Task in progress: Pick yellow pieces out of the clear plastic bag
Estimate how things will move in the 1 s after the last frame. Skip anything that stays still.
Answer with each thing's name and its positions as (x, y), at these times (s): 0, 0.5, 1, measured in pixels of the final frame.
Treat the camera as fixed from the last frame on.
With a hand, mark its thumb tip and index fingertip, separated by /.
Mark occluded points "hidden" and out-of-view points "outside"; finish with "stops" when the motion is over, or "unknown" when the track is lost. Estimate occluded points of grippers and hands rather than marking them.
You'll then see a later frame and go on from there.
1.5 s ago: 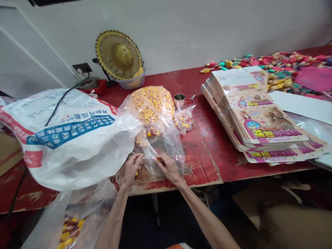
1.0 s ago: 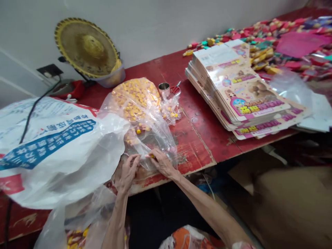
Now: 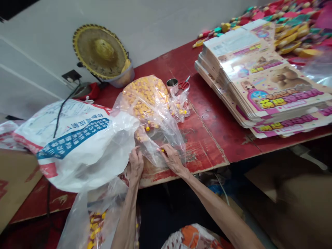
left hand: (136, 150)/(137, 147) (142, 161)/(145, 158) (97, 205)/(97, 199)
right hand: (160, 150)/(157, 151) (156, 154)/(158, 153) (156, 155)/(158, 154)

